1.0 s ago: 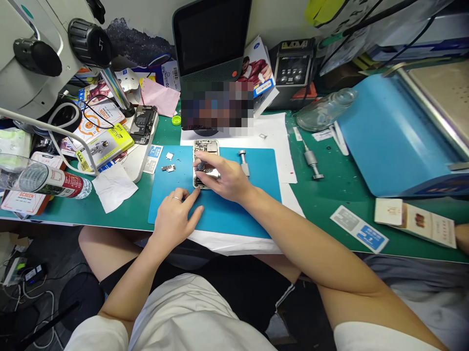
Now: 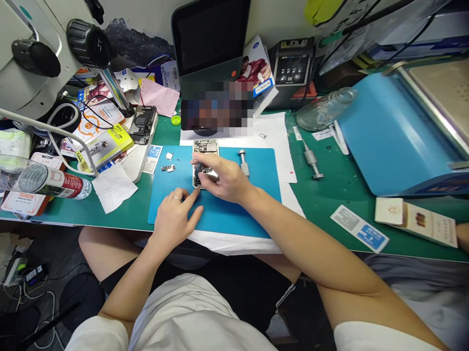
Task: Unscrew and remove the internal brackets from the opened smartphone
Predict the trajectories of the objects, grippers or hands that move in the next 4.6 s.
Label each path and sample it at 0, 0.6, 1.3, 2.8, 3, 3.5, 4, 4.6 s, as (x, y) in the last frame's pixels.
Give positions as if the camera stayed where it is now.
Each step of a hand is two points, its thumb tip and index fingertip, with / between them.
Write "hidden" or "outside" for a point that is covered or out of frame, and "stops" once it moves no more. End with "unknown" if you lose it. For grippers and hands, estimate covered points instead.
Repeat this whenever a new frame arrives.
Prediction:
dark gray precision screwdriver: (198, 169) (200, 165) (202, 165) (234, 163) (232, 166) (236, 170) stops
silver precision screwdriver: (244, 166) (244, 166) (244, 166) hidden hidden (246, 170) (227, 167) (201, 174)
left hand: (201, 205)/(198, 189) (201, 206)/(198, 188) (200, 205)/(198, 186) (199, 202)/(194, 185) (197, 203)/(193, 190) (193, 203)/(192, 198) (195, 205)/(194, 205) (189, 201)/(190, 210)
right hand: (201, 173)/(192, 156) (199, 174)/(194, 151) (199, 175)/(198, 150) (228, 153)/(222, 146) (227, 154)/(224, 142) (244, 156)/(244, 148) (224, 155)/(214, 149) (199, 181)/(195, 158)

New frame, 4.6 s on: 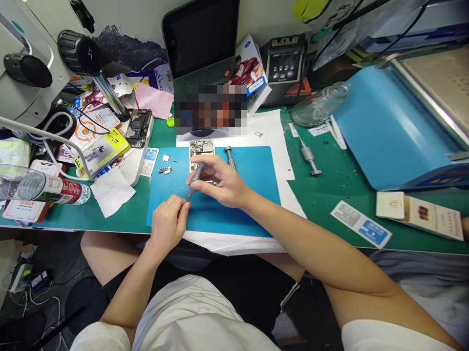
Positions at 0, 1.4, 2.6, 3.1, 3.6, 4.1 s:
silver precision screwdriver: (196, 176) (214, 154) (217, 154) stops
left hand: (187, 203)/(188, 212) (185, 190)/(184, 190) (195, 173)/(197, 168) stops
right hand: (194, 183)/(190, 160) (207, 164)/(214, 138) (210, 161)/(223, 136) (212, 159)/(226, 136) stops

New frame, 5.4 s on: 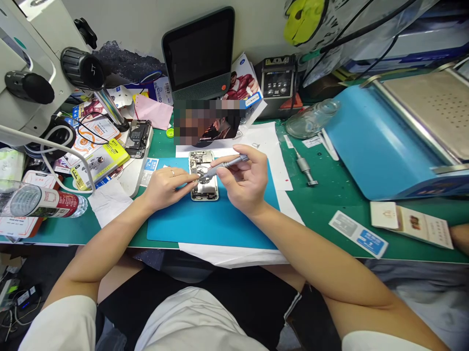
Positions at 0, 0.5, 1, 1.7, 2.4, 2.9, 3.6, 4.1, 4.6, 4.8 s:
silver precision screwdriver: (224, 166) (225, 166) (225, 166) (226, 165) (226, 166) (225, 167) (225, 166) (217, 173) (205, 183) (204, 183)
left hand: (197, 184)/(200, 179) (197, 183)/(199, 179) (196, 183)/(199, 182) (196, 183)/(198, 180) (196, 183)/(198, 182) (196, 184)/(198, 182) (197, 184)/(199, 180) (191, 187)/(188, 190) stops
right hand: (217, 172)/(234, 149) (217, 172)/(234, 149) (217, 173)/(233, 149) (218, 173)/(234, 150) (216, 173)/(232, 150) (216, 173)/(232, 151) (217, 174)/(231, 151) (209, 183)/(219, 155) (201, 191)/(199, 173) (200, 190)/(199, 173)

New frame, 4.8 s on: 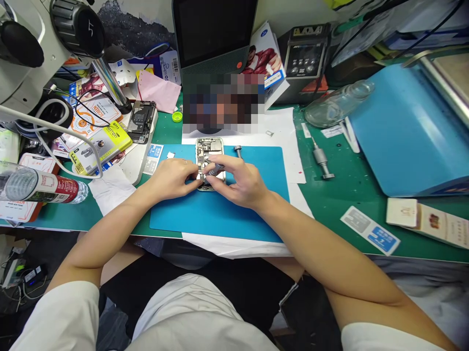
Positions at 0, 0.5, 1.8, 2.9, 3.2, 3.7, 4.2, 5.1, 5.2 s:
silver precision screwdriver: (213, 171) (210, 172) (208, 178) (205, 176) (205, 176) (206, 178) stops
right hand: (207, 179)/(208, 159) (206, 181)/(205, 159) (206, 186)/(203, 169) (209, 180)/(199, 170) (209, 180)/(198, 170) (211, 180)/(199, 171) (207, 183)/(197, 169) (209, 184)/(201, 172) (210, 184)/(199, 173)

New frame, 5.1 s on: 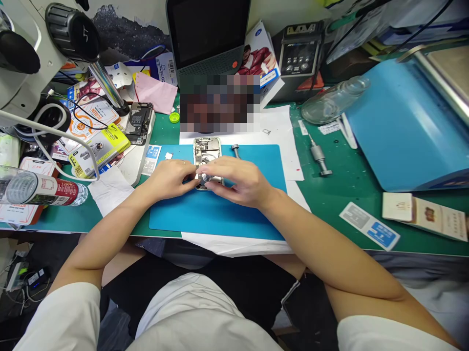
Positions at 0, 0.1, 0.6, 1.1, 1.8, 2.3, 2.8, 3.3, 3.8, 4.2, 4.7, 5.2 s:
dark gray precision screwdriver: (237, 154) (237, 154) (237, 154) (237, 154) (237, 154) (248, 150) (250, 126) (223, 154) (207, 177) (225, 153) (232, 145) (232, 145)
silver precision screwdriver: (204, 177) (202, 179) (204, 176) (255, 145) hidden hidden (255, 170) (255, 170) (255, 170) (255, 170) hidden hidden
left hand: (199, 178)/(192, 180) (199, 178)/(192, 180) (198, 177)/(191, 180) (198, 176)/(189, 180) (187, 161)/(187, 165) (190, 163)/(189, 166) (190, 163)/(190, 167) (182, 155)/(182, 171) (178, 159)/(182, 171) (189, 171)/(195, 168) (198, 171)/(198, 170) (197, 170)/(198, 169)
right hand: (207, 184)/(197, 172) (207, 183)/(196, 173) (205, 182)/(193, 171) (250, 139)/(241, 122) (232, 151)/(231, 147) (241, 137)/(236, 134) (238, 136)/(237, 116) (217, 162)/(220, 144) (201, 183)/(202, 175) (213, 166)/(220, 152) (222, 157)/(233, 140) (223, 156)/(234, 141)

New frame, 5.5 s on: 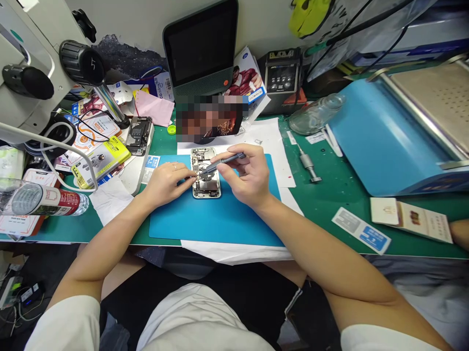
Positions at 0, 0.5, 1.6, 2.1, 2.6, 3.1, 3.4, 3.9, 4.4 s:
dark gray precision screwdriver: (222, 162) (221, 164) (221, 163) (219, 161) (219, 162) (221, 161) (224, 162) (215, 176) (213, 177)
left hand: (195, 178)/(196, 178) (195, 179)/(196, 180) (195, 179)/(196, 179) (194, 178)/(194, 179) (196, 179)/(196, 178) (197, 179)/(196, 177) (193, 182)/(189, 185) (198, 187)/(189, 188) (198, 187)/(189, 188)
right hand: (218, 167)/(227, 153) (217, 169)/(225, 156) (216, 170)/(224, 155) (213, 170)/(220, 146) (213, 170)/(221, 147) (215, 169)/(225, 145) (221, 167)/(228, 140) (213, 180)/(206, 165) (212, 181)/(204, 166)

